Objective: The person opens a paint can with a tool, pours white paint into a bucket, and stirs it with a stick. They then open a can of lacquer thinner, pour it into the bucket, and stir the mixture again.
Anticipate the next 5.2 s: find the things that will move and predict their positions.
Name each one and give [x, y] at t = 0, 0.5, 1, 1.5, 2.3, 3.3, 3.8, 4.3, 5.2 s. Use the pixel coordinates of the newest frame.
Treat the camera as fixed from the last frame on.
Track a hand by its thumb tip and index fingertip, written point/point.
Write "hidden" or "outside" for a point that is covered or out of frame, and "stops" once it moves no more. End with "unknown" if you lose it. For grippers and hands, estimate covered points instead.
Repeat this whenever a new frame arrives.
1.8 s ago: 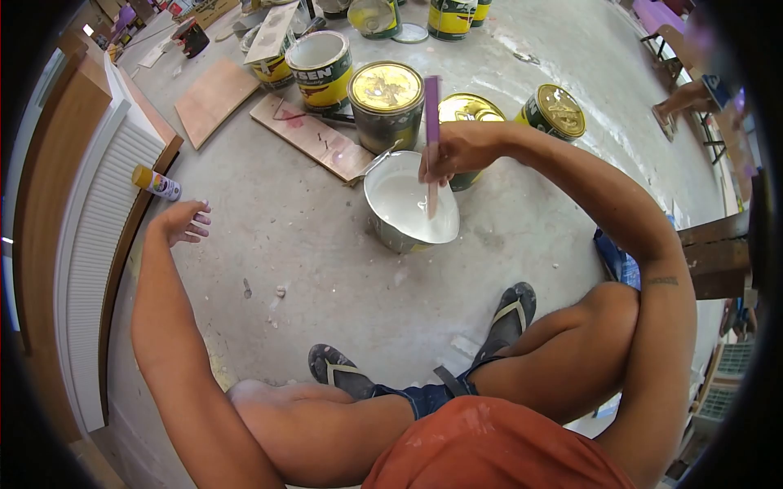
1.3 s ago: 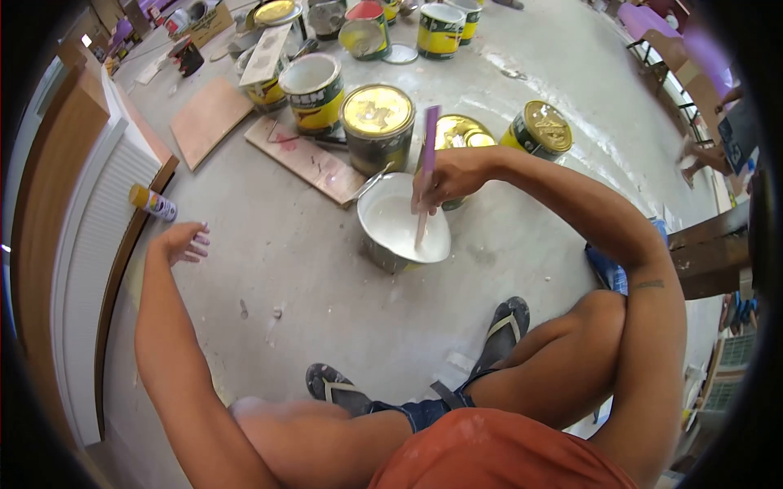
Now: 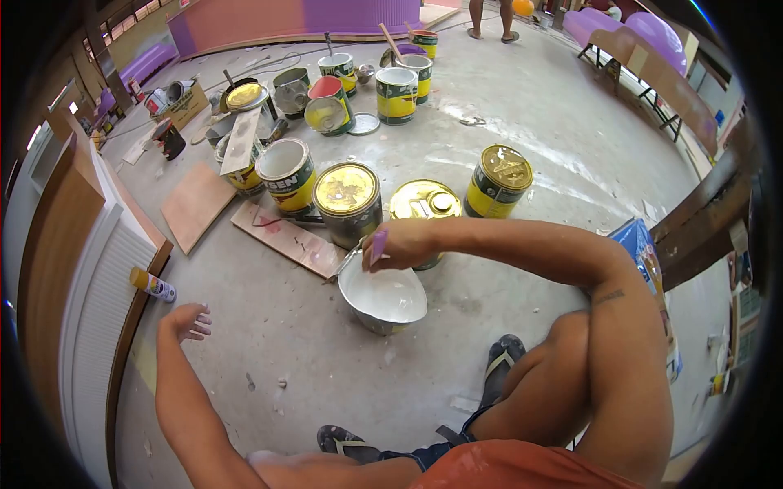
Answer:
right hand: [376, 275]/[372, 271] [381, 269]/[377, 267] [387, 271]/[382, 266] [389, 273]/[385, 268] [400, 288]/[394, 288] [404, 282]/[398, 284] [399, 280]/[395, 279] [397, 273]/[395, 274] [394, 272]/[389, 273]

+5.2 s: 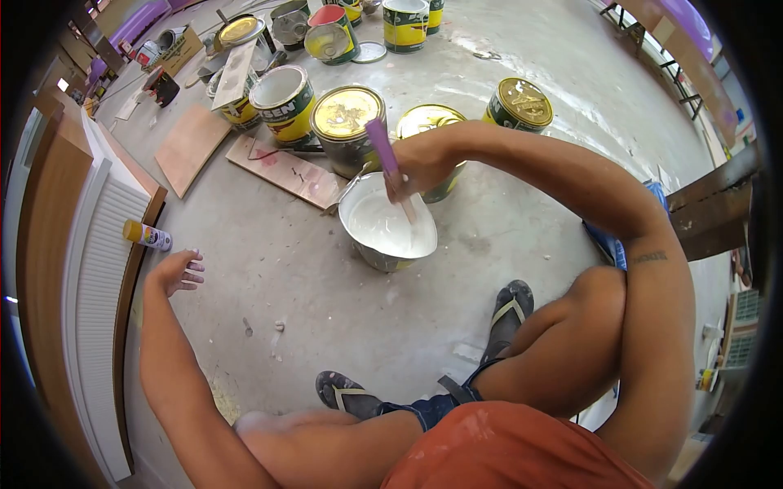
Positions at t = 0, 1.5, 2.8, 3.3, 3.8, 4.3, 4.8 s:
wooden stir stick with purple end: [394, 174] [365, 175] [444, 93] [391, 109] [305, 203] stops
yellow-green lacquer thinner can with gold spout top: [431, 147] [431, 147] [431, 147] [431, 147] [431, 147] [435, 149] [482, 133]
left hand: [196, 253]/[200, 262] [197, 253]/[201, 261] [197, 252]/[201, 261] [198, 250]/[202, 259] [179, 225]/[186, 236] [402, 234]/[384, 211] [479, 225]/[472, 226]
right hand: [401, 201]/[394, 202] [392, 197]/[393, 195] [474, 36]/[462, 46] [389, 127]/[396, 132] [449, 129]/[432, 121] [451, 137]/[443, 135] [503, 121]/[495, 122]

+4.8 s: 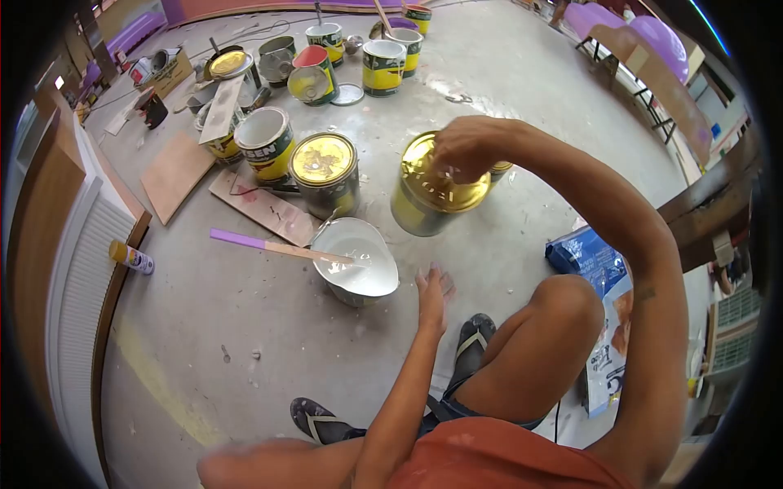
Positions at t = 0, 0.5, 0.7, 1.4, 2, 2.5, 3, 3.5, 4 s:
yellow-green lacquer thinner can with gold spout top: [440, 183] [449, 240] [436, 246] [429, 246] [430, 244] [430, 244] [426, 243] [431, 240] [431, 238]
left hand: [439, 265]/[433, 265] [441, 285]/[435, 280] [435, 293]/[440, 281] [438, 291]/[462, 271] [437, 290]/[469, 269] [433, 290]/[472, 269] stops
right hand: [458, 173]/[451, 174] [452, 236]/[449, 236] [434, 248]/[434, 243] [403, 258]/[399, 256] [397, 258]/[394, 256] [394, 256]/[390, 254] [386, 260]/[383, 256] [381, 264]/[378, 259] [377, 267]/[376, 261]

